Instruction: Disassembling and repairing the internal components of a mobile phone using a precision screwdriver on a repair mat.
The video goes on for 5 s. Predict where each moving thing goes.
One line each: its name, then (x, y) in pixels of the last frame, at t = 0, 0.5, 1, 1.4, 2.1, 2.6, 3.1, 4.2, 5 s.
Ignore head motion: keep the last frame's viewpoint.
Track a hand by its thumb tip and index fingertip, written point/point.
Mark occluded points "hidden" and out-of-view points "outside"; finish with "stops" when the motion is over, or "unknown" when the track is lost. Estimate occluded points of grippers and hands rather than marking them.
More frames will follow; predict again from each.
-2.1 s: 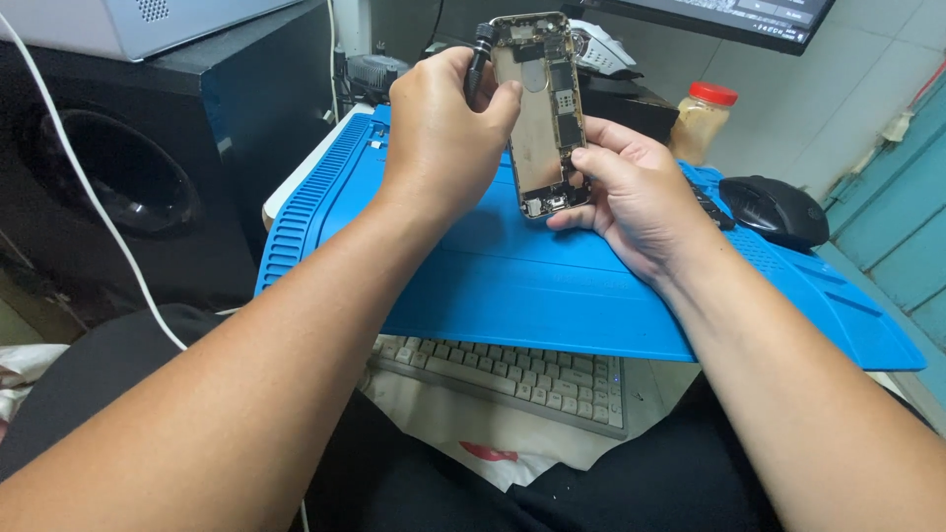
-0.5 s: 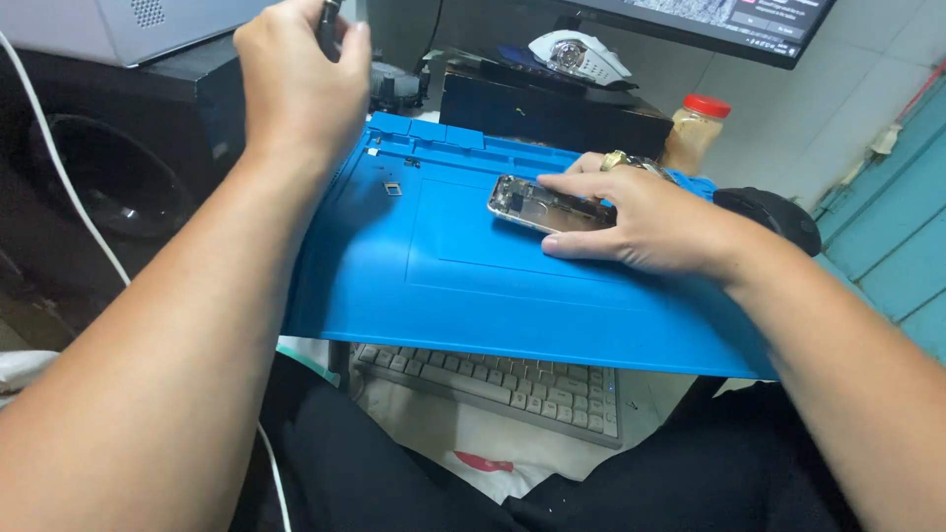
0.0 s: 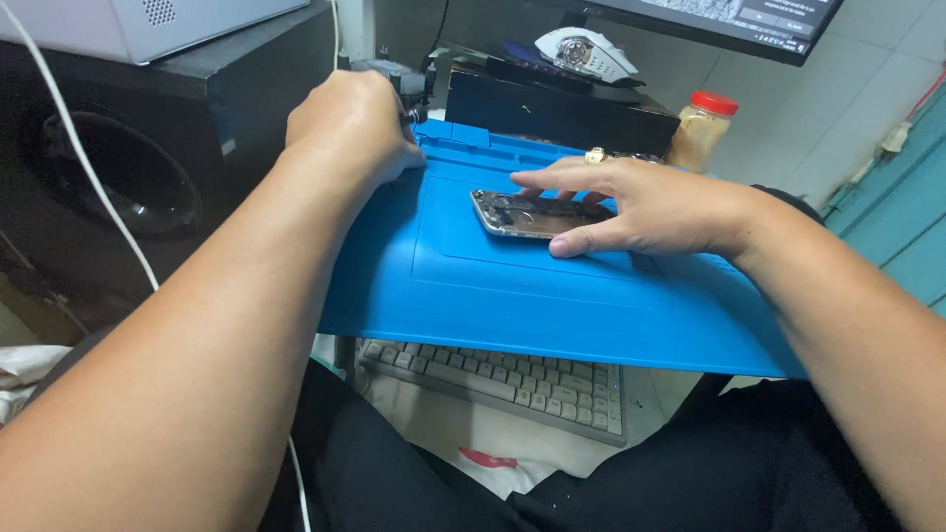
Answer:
black precision screwdriver: (409, 115) (422, 126) (429, 128) (479, 126) (498, 117) (494, 121) (455, 149) (471, 158) (404, 55)
tiny black phone component: hidden hidden hidden hidden (533, 155) (532, 163) (479, 200) (488, 206) hidden
left hand: (425, 153)/(404, 149) (446, 166)/(398, 132) (453, 162)/(408, 143) (504, 154)/(470, 173) (516, 150)/(532, 145) (523, 158)/(518, 152) (464, 196)/(456, 194) (476, 195)/(450, 196) (422, 60)/(417, 67)
right hand: (554, 250)/(510, 178) (510, 189)/(504, 178) (517, 177)/(510, 181) (515, 180)/(509, 164) (536, 149)/(530, 182) (537, 156)/(531, 182) (523, 196)/(501, 204) (508, 207)/(488, 210) (486, 223)/(483, 211)

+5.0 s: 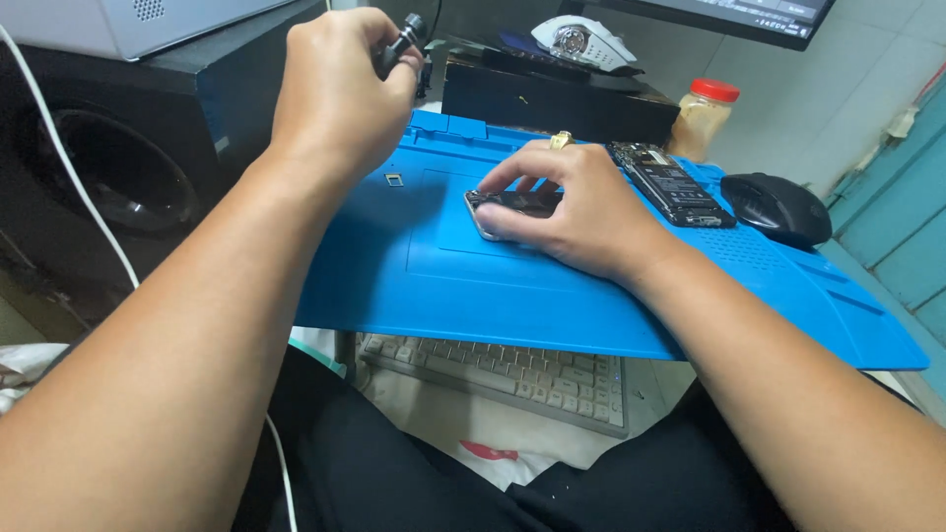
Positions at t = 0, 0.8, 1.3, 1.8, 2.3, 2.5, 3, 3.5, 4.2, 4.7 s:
black precision screwdriver: (396, 47) (406, 70) (409, 68) (410, 75) (412, 76) (413, 76) (415, 76) (419, 76) (429, 84) (426, 83)
left hand: (415, 51)/(410, 59) (430, 75)/(423, 80) (433, 73)/(426, 80) (436, 75)/(432, 88) (436, 76)/(432, 89) (436, 75)/(432, 89) (440, 78)/(435, 92) (445, 78)/(437, 94) (456, 86)/(452, 99) (451, 85)/(447, 99)
right hand: (481, 216)/(479, 204) (480, 205)/(473, 180) (480, 214)/(469, 208) (479, 217)/(470, 201) (481, 223)/(476, 206) (481, 223)/(480, 214) (482, 224)/(475, 204) (479, 221)/(475, 206) (480, 223)/(462, 203) (478, 233)/(468, 202)

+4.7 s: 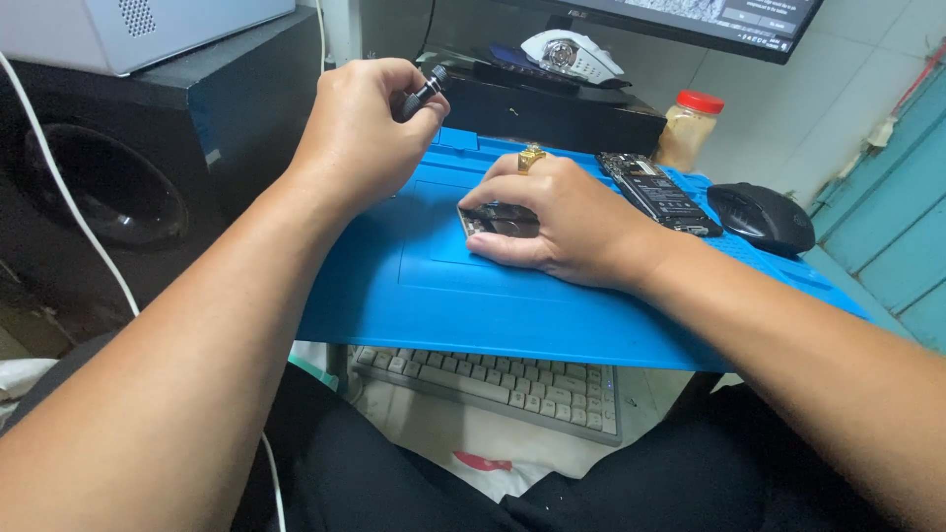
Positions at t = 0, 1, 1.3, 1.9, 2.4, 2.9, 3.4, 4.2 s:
black precision screwdriver: (418, 98) (467, 86) (500, 110) (529, 145) (519, 126) (441, 58) (484, 131) (469, 103)
gold iPhone housing: (507, 222) (601, 95) (582, 129) (589, 155) (567, 139) (579, 158) (578, 171) (552, 138)
left hand: (443, 99)/(440, 113) (527, 105)/(491, 117) (552, 123)/(457, 142) (571, 166)/(547, 167) (552, 142)/(523, 142) (472, 46)/(487, 70) (526, 151)/(509, 167) (504, 105)/(463, 144)
right hand: (471, 244)/(461, 213) (612, 3)/outside (613, 44)/(589, 43) (624, 36)/(602, 70) (605, 22)/(568, 68) (592, 124)/(558, 107) (608, 127)/(593, 105) (552, 149)/(541, 137)

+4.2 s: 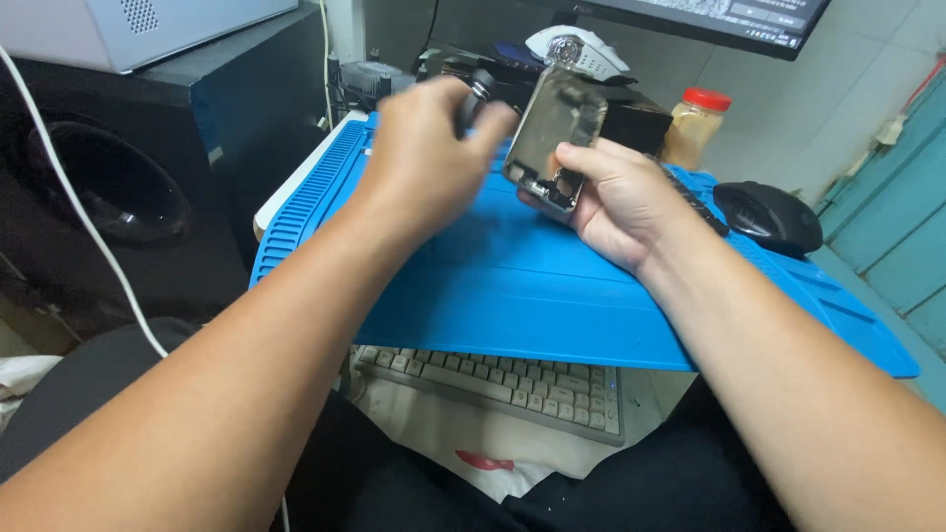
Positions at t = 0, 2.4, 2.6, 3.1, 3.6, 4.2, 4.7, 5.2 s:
black precision screwdriver: (471, 103) (437, 74) (442, 70) (453, 86) (446, 76) (461, 97) (477, 106) (489, 109)
gold iPhone housing: (556, 139) (525, 152) stops
black opened phone with battery: (654, 203) (654, 203) (654, 203) (637, 177) (592, 217) (566, 230) (554, 226) (554, 226)
left hand: (507, 105)/(465, 145) (448, 36)/(464, 82) (453, 49)/(468, 83) (465, 65)/(474, 76) (465, 94)/(440, 59) (474, 111)/(449, 29) (496, 124)/(473, 39) (497, 126)/(491, 34)
right hand: (556, 149)/(544, 137) (658, 70)/(686, 97) (619, 173)/(658, 132) (625, 192)/(658, 139) (597, 252)/(577, 180) (572, 250)/(543, 192) (549, 243)/(532, 197) (549, 244)/(533, 199)

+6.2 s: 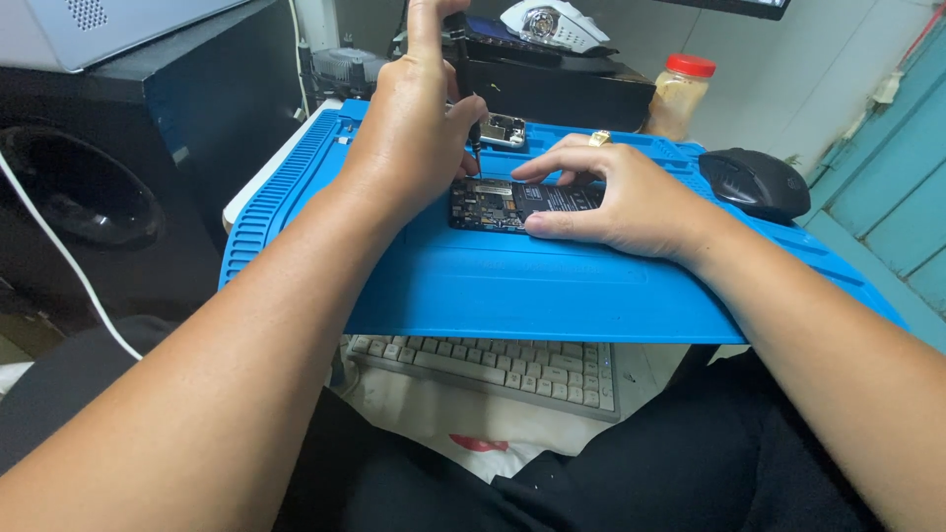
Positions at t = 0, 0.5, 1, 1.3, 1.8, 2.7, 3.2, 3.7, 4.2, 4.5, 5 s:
black precision screwdriver: (466, 86) (469, 86) (456, 86) (459, 88) (491, 93) (484, 92) (488, 90) (485, 86) (483, 86) (483, 88) (474, 88)
left hand: (472, 103)/outside (482, 101)/outside (471, 100)/(453, 5) (471, 102)/(454, 5) (494, 112)/(513, 1) (484, 115)/(501, 3) (482, 110)/(508, 2) (484, 108)/(502, 1) (486, 107)/outside (479, 110)/outside (479, 112)/outside

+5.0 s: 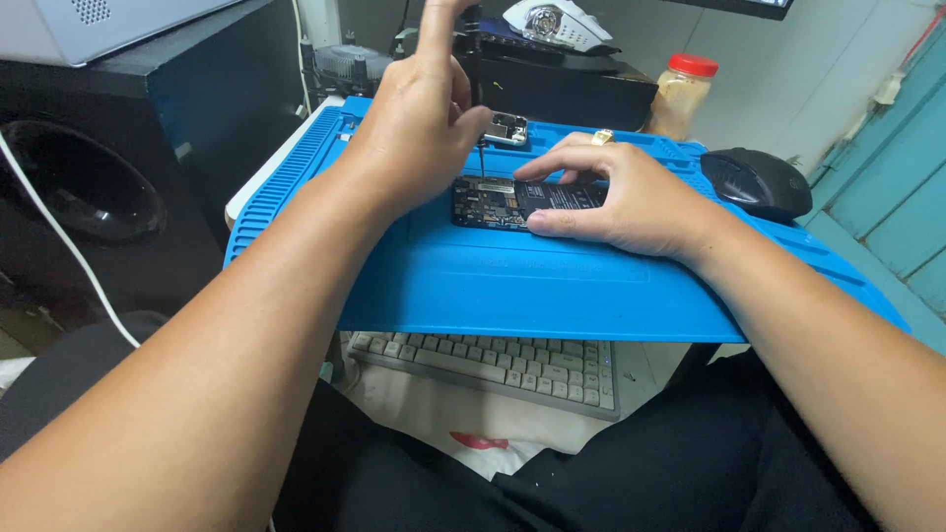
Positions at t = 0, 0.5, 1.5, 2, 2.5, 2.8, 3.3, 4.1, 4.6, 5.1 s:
black precision screwdriver: (476, 86) (405, 60) (415, 90) (430, 92) (440, 92) (434, 90) (414, 101) (410, 105) (405, 114) (401, 111)
left hand: (481, 110)/outside (427, 71)/(407, 58) (441, 98)/(423, 74) (456, 108)/(438, 85) (466, 118)/(449, 88) (457, 113)/(438, 88) (445, 114)/(422, 92) (444, 113)/(431, 116) (442, 116)/(432, 144) (438, 114)/(433, 145)
right hand: (530, 222)/(514, 181) (531, 222)/(514, 180) (530, 226)/(514, 176) (530, 226)/(513, 177) (529, 226)/(513, 178) (529, 227)/(515, 179) (533, 226)/(518, 174) (532, 227)/(517, 174) (529, 226)/(509, 184) (487, 221)/(457, 167)

